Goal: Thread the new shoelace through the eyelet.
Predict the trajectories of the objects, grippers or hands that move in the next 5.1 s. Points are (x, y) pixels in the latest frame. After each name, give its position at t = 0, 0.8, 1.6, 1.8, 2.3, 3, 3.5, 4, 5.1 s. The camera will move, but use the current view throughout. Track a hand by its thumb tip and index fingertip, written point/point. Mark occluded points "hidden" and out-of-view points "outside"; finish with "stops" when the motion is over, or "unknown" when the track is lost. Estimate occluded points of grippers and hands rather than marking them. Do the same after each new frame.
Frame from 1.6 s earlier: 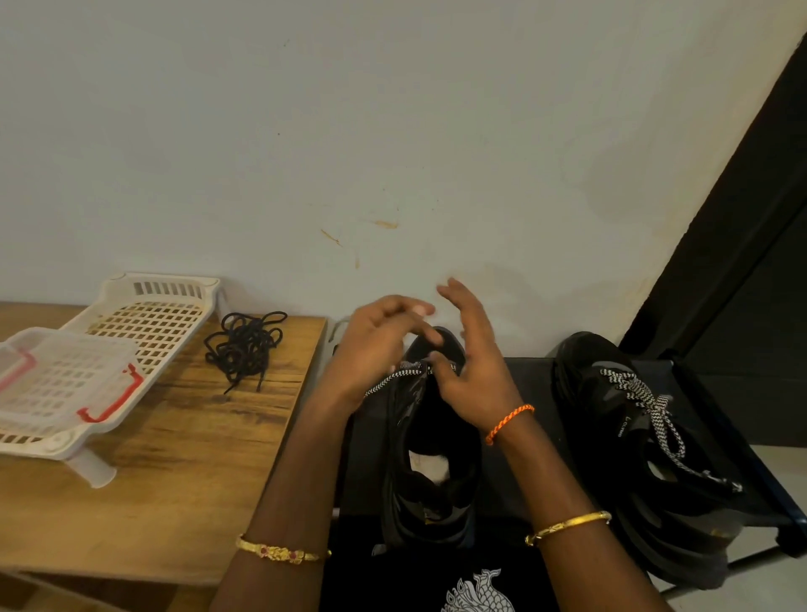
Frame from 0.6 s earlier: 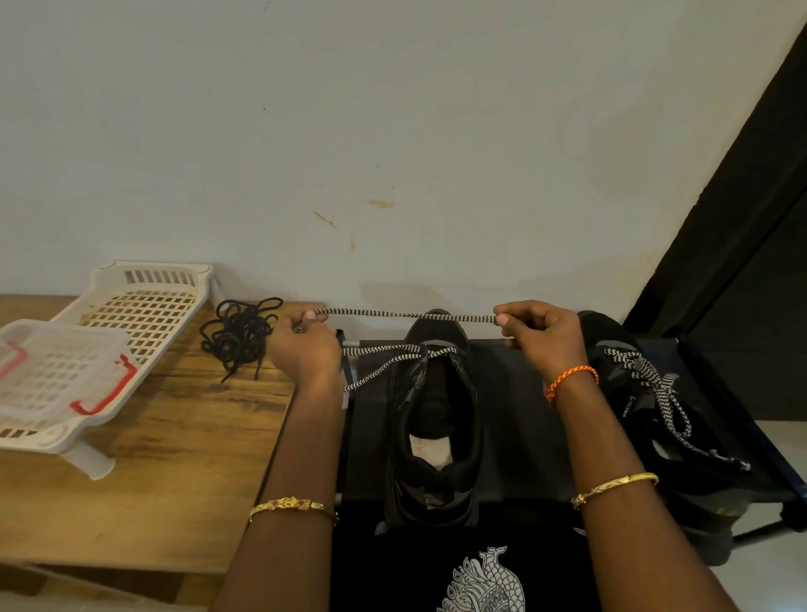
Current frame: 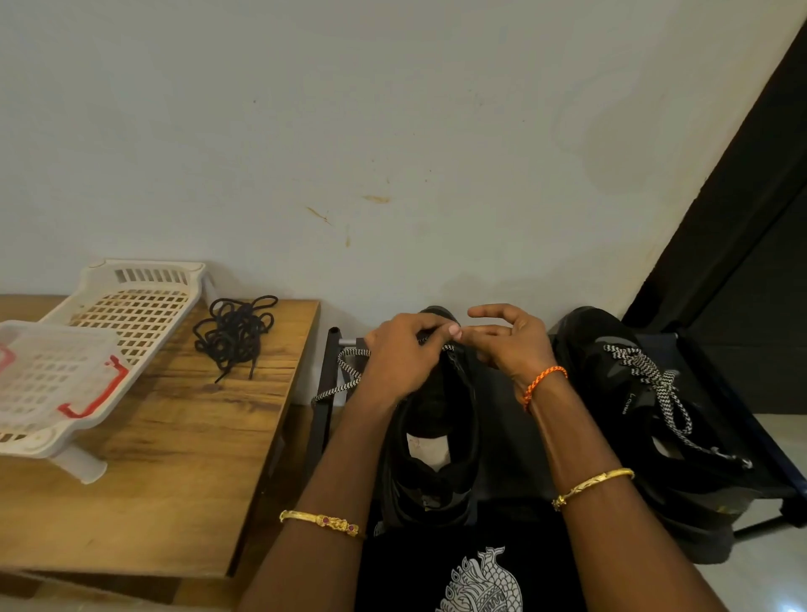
black-and-white striped shoelace: (351, 366) (355, 364) (356, 364) (357, 365) (455, 352) (435, 352) (443, 351) (433, 348) (440, 352)
left hand: (459, 322)/(460, 320) (439, 347)/(433, 346) (454, 352)/(445, 351) (454, 351)/(447, 351) (440, 356)/(417, 339) (434, 369)/(388, 333) (427, 364)/(383, 338) (426, 378)/(391, 331) (408, 342)/(405, 355)
right hand: (452, 331)/(468, 314) (464, 350)/(468, 339) (460, 355)/(456, 353) (467, 353)/(460, 354) (589, 335)/(579, 341) (481, 355)/(467, 357) (572, 355)/(571, 340) (483, 352)/(472, 354) (474, 357)/(477, 362)

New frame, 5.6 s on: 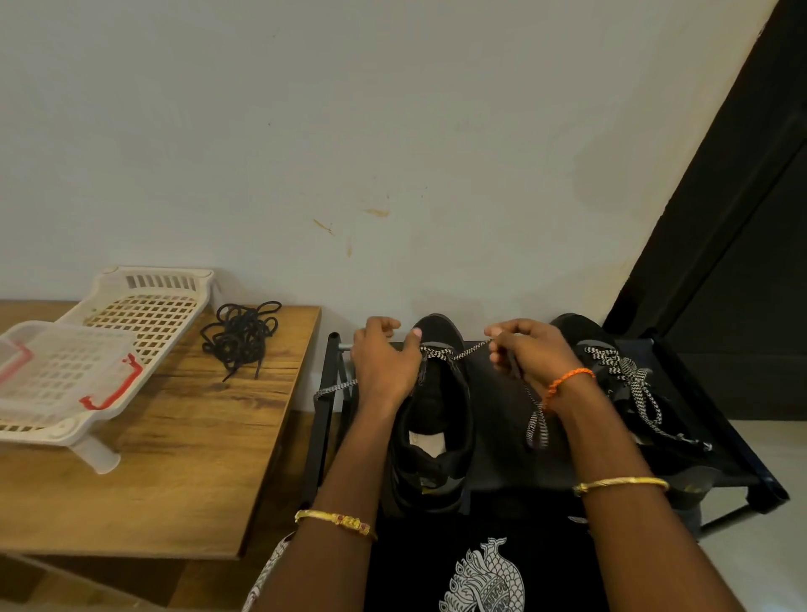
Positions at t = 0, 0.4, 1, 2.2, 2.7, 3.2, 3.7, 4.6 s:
black-and-white striped shoelace: (444, 353) (489, 323) (439, 348) (437, 354) (426, 352) (424, 354) (428, 359) (435, 352)
left hand: (418, 324)/(405, 322) (475, 331)/(488, 344) (365, 331)/(370, 334) (424, 358)/(424, 360) (405, 357)/(412, 358) (406, 356)/(414, 360) (407, 348)/(408, 361) (392, 346)/(389, 327)
right hand: (495, 332)/(486, 331) (506, 311)/(508, 290) (531, 333)/(538, 323) (455, 338)/(451, 341) (423, 355)/(424, 360) (419, 361)/(413, 366) (429, 369)/(421, 359) (449, 385)/(456, 365)

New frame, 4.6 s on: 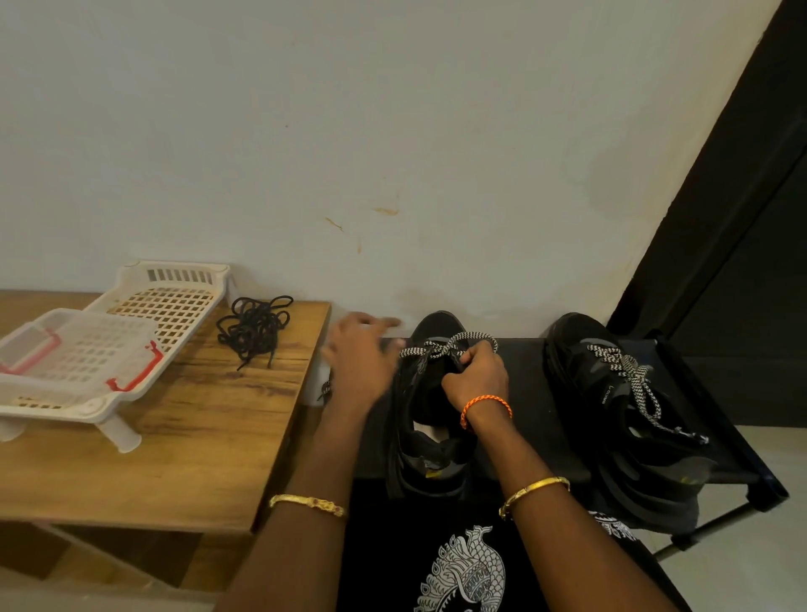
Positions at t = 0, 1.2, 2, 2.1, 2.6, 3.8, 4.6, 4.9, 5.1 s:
left hand: (400, 339)/(397, 321) (422, 349)/(429, 348) (385, 353)/(387, 351) (377, 330)/(373, 323) (427, 319)/(437, 316) (467, 327)/(467, 325) (449, 355)/(450, 357) (454, 356)/(454, 357) (457, 356)/(455, 358)
right hand: (454, 378)/(461, 359) (461, 380)/(462, 363) (466, 382)/(466, 366) (460, 380)/(463, 366) (449, 336)/(441, 320) (462, 334)/(473, 311) (465, 364)/(461, 360) (477, 371)/(468, 363) (473, 369)/(466, 361)

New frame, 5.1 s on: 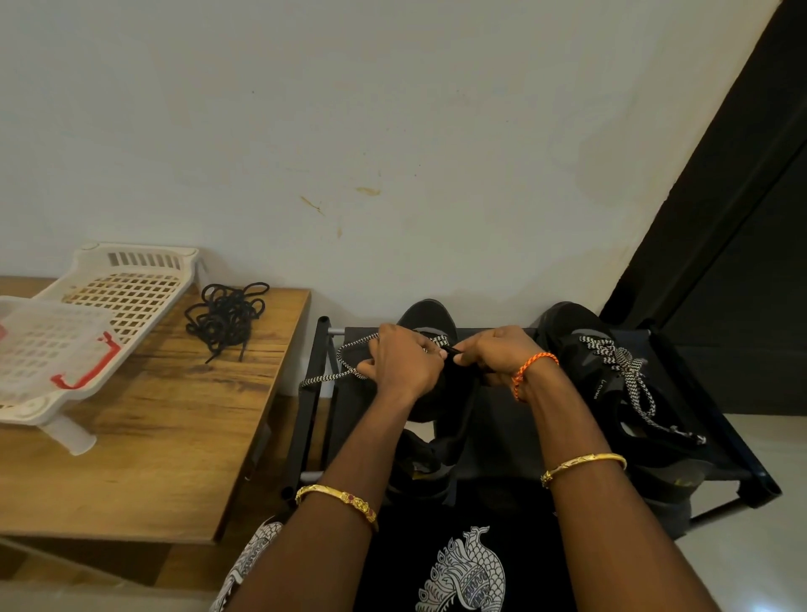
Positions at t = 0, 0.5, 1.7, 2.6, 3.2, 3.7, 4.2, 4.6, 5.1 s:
black-and-white striped shoelace: (436, 342) (429, 343) (425, 343) (424, 342) (427, 344) (426, 344) (453, 342) (427, 339) (419, 340)
left hand: (442, 348)/(440, 350) (434, 348)/(434, 347) (389, 354)/(388, 352) (399, 341)/(397, 356) (405, 335)/(398, 356) (394, 334)/(382, 344) (441, 329)/(457, 342) (361, 325)/(357, 329) (410, 326)/(414, 321)
right hand: (459, 362)/(452, 353) (461, 351)/(454, 353) (494, 349)/(486, 353) (473, 354)/(471, 360) (449, 352)/(448, 358) (467, 339)/(460, 340) (484, 306)/(490, 288) (510, 323)/(520, 309) (432, 343)/(419, 315)

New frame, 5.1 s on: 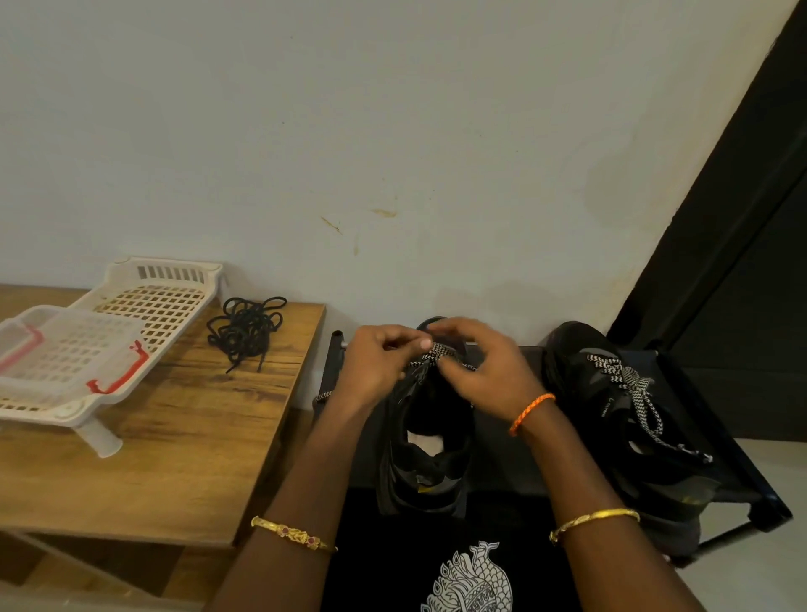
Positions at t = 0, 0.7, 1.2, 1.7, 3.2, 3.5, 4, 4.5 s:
left hand: (423, 340)/(428, 336) (427, 372)/(429, 362) (410, 369)/(419, 364) (415, 368)/(421, 362) (403, 354)/(405, 338) (403, 356)/(405, 354) (311, 335)/(303, 325) (407, 360)/(410, 364)
right hand: (445, 358)/(432, 331) (446, 352)/(445, 354) (428, 369)/(427, 375) (430, 364)/(428, 370) (455, 386)/(459, 372) stops

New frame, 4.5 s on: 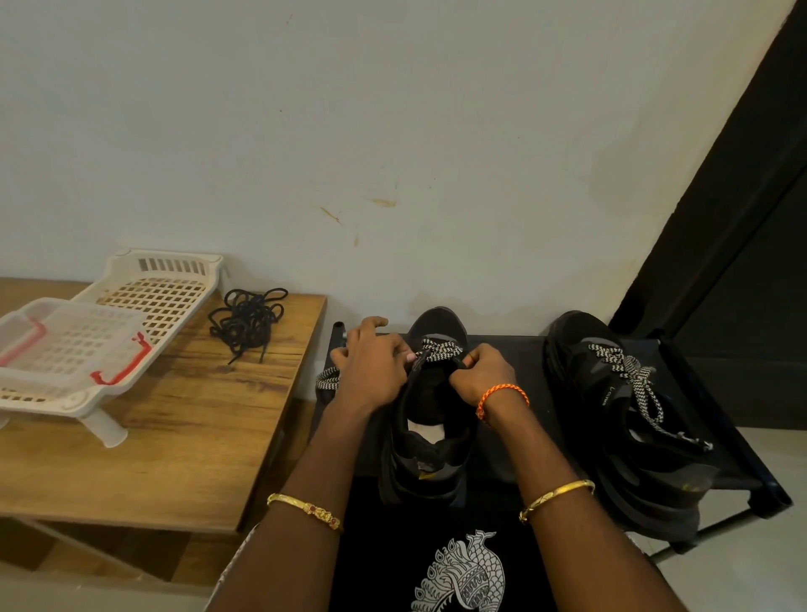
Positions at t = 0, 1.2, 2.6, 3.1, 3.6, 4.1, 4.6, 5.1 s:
black-and-white striped shoelace: (436, 351) (415, 337) (435, 347) (442, 346) (439, 348) (443, 349) (448, 349) (438, 351)
left hand: (407, 351)/(411, 354) (414, 288)/(453, 278) (451, 318)/(466, 345) (444, 338)/(447, 340) (448, 353)/(447, 351) (460, 358)/(460, 357) (458, 356)/(458, 358) (425, 369)/(416, 328)
right hand: (457, 378)/(460, 367) (398, 338)/(397, 315) (455, 335)/(466, 326) (451, 332)/(456, 327) (467, 365)/(458, 363) (475, 370)/(468, 366) (472, 361)/(469, 364) (496, 363)/(492, 365)

